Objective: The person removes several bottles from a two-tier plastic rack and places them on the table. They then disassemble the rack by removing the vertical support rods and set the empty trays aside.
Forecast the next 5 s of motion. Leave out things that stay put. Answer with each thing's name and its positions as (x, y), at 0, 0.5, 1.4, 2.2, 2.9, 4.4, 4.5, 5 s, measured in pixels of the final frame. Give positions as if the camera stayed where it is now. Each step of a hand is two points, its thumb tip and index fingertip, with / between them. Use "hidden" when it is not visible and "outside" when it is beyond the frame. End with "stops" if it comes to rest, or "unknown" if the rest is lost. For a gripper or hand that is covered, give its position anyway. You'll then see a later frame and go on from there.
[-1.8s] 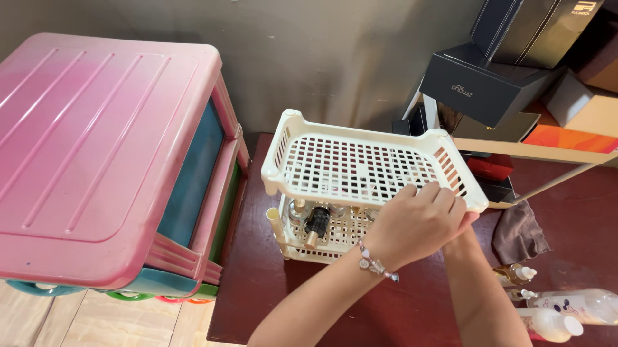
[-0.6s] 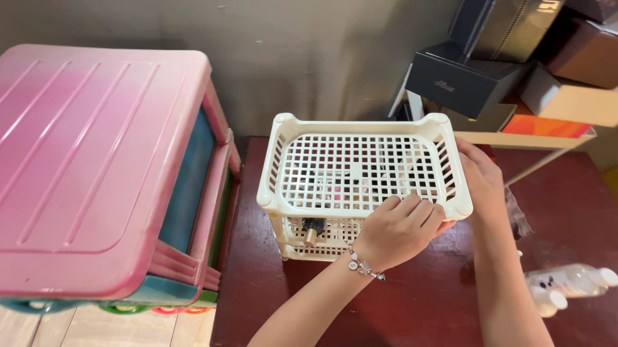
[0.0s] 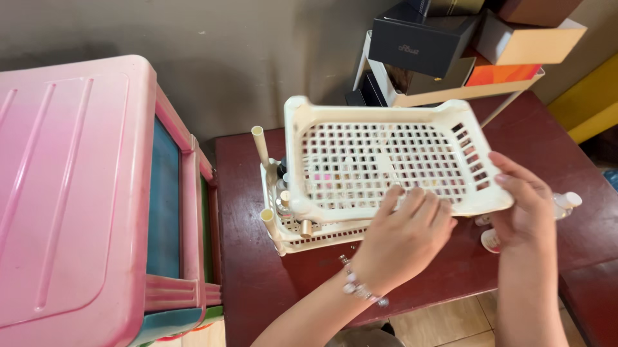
white perforated plastic tray: (388, 163) (495, 215) (471, 264) (429, 261) (437, 258) stops
tall clear bottle with white cap: (560, 205) (560, 205) (560, 205) (560, 205) (560, 205) (573, 195) (586, 188) (584, 192)
white bottle with red label: (492, 240) (492, 240) (492, 240) (492, 240) (492, 240) (515, 241) (522, 240) (574, 229)
left hand: (451, 223)/(440, 205) (461, 285)/(457, 267) (427, 325)/(427, 308) (397, 307)/(397, 299) (408, 300)/(408, 291) (533, 253)/(529, 224) (541, 250)/(537, 223) (590, 241)/(584, 216)
right hand: (500, 181)/(493, 159) (606, 233)/(596, 221) (541, 271)/(535, 264) (485, 270)/(481, 260) (497, 265)/(494, 254) (565, 197)/(582, 187) (573, 192)/(594, 182) (590, 195)/(598, 181)

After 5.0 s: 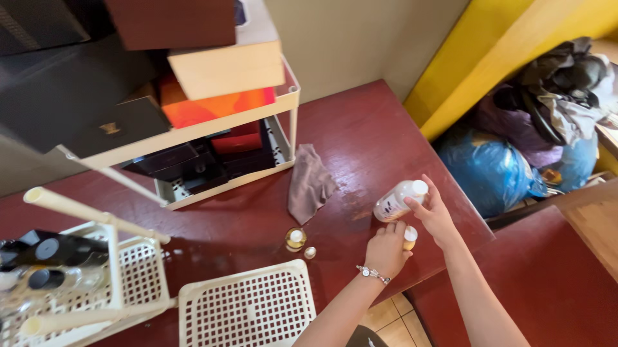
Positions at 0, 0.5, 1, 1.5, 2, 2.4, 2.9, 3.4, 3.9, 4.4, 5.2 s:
white perforated plastic tray: (249, 310) (249, 310) (249, 310) (249, 310) (249, 310) (253, 293) (248, 243) stops
amber bottle with white cap: (295, 239) (295, 239) (306, 235) (363, 221) (355, 226) stops
tiny clear spray bottle: (310, 253) (310, 253) (319, 249) (367, 243) (366, 247) stops
left hand: (410, 256)/(403, 228) (378, 235)/(375, 211) (312, 242)/(302, 224) (367, 229)/(361, 207) (310, 242)/(300, 218) (218, 273)/(203, 260) (218, 278)/(204, 265) (200, 305)/(199, 290) outside outside outside
right hand: (408, 202)/(423, 179) (409, 215)/(414, 202) (323, 258)/(322, 248) (376, 249)/(375, 241) (338, 267)/(342, 232) (296, 259)/(291, 223) (293, 213)/(294, 200) (246, 225)/(255, 205) (114, 330)/(109, 300) (142, 305)/(134, 285) (101, 337)/(89, 325)

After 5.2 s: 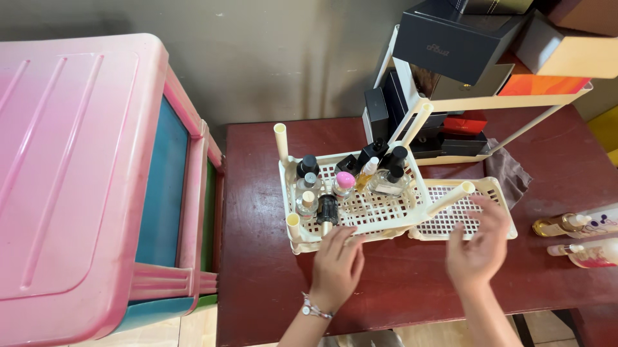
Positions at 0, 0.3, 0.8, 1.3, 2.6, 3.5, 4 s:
black perfume bottle with gold cap: (327, 211) (328, 207) (351, 214) (351, 211) (355, 212) (540, 263) (570, 269)
left hand: (363, 245)/(364, 236) (336, 238)/(338, 224) (362, 219)/(347, 201) (352, 225)/(339, 198) (363, 233)/(348, 204) (534, 274)/(542, 250) (554, 281)/(565, 253)
right hand: (454, 226)/(465, 212) (351, 234)/(339, 217) (352, 216)/(349, 198) (359, 206)/(356, 191) (356, 219)/(363, 196) (533, 272)/(540, 255) (568, 275)/(573, 261)

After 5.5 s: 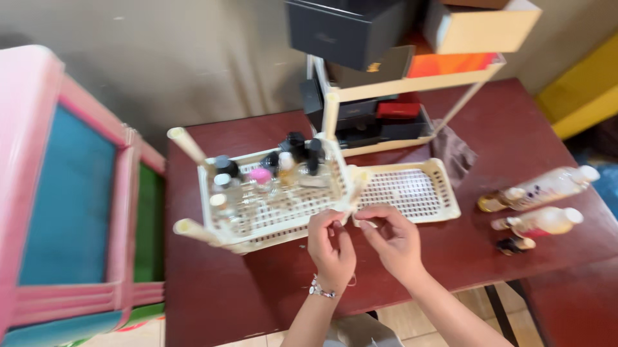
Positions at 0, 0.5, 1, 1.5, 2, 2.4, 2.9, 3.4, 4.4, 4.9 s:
clear perfume bottle with gold cap: (224, 208) (222, 209) (254, 210) (359, 233) (481, 240) (499, 233) (488, 229) stops
perfume bottle with pink cap: (262, 181) (262, 181) (262, 181) (262, 181) (262, 181) (262, 181) (262, 181) (262, 181) (262, 183) (270, 194)
left hand: (337, 226)/(338, 215) (246, 224)/(214, 204) (255, 231)/(232, 206) (344, 233)/(344, 214) (479, 244)/(477, 229) (482, 238)/(495, 219) (467, 240)/(479, 218) (476, 229)/(492, 206) (260, 209)/(249, 176) (255, 218)/(257, 186)
right hand: (365, 225)/(364, 214) (255, 218)/(254, 199) (258, 223)/(258, 203) (366, 243)/(363, 215) (486, 252)/(483, 234) (495, 240)/(501, 222) (492, 235)/(499, 220) (494, 204)/(500, 192) (270, 197)/(272, 168) (275, 207)/(282, 180)

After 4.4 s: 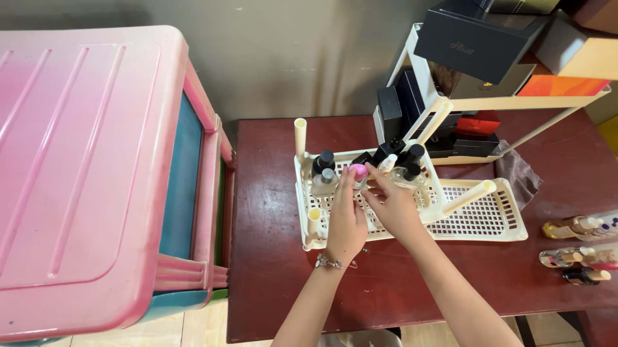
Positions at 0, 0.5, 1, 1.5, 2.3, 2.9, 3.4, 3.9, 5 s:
perfume bottle with pink cap: (357, 177) (366, 189) (435, 215) (554, 242) (549, 237) stops
clear perfume bottle with silver cap: (325, 181) (325, 181) (325, 181) (325, 181) (325, 181) (325, 181) (325, 181) (325, 181) (356, 206)
left hand: (354, 203)/(351, 169) (354, 211)/(362, 179) (423, 218)/(432, 199) (549, 260)/(553, 221) (529, 239)/(542, 227) (530, 235)/(542, 218) (578, 237)/(596, 202) (424, 211)/(432, 194) (360, 208)/(350, 187)
right hand: (363, 192)/(367, 164) (364, 202)/(374, 176) (439, 233)/(442, 199) (565, 253)/(570, 226) (561, 253)/(565, 243) (559, 255)/(559, 243) (587, 230)/(597, 211) (459, 223)/(451, 208) (367, 209)/(359, 193)

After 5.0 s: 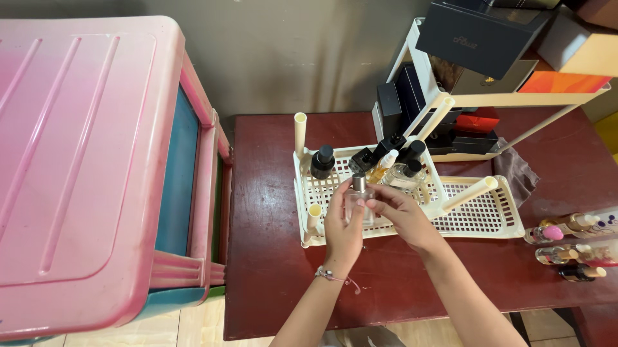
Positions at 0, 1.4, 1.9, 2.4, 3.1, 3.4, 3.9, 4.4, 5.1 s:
clear perfume bottle with silver cap: (358, 200) (322, 263) (293, 254) (292, 256) (292, 259) (292, 259) (292, 259) (292, 259) hidden
black bottle with round black cap: (323, 162) (323, 162) (323, 162) (323, 162) (323, 162) (324, 161) (334, 167) (365, 193) (292, 260)
left hand: (363, 201)/(352, 181) (320, 270)/(317, 253) (294, 260)/(292, 249) (300, 261)/(302, 258) (340, 184)/(318, 163) (329, 180)/(309, 163) (341, 186)/(320, 165) (375, 208)/(354, 194) (302, 277)/(285, 255)
right hand: (370, 202)/(362, 187) (334, 263)/(328, 252) (309, 258)/(303, 242) (331, 244)/(329, 239) (355, 189)/(350, 173) (344, 187)/(342, 159) (354, 191)/(346, 161) (394, 208)/(380, 182) (321, 265)/(298, 250)

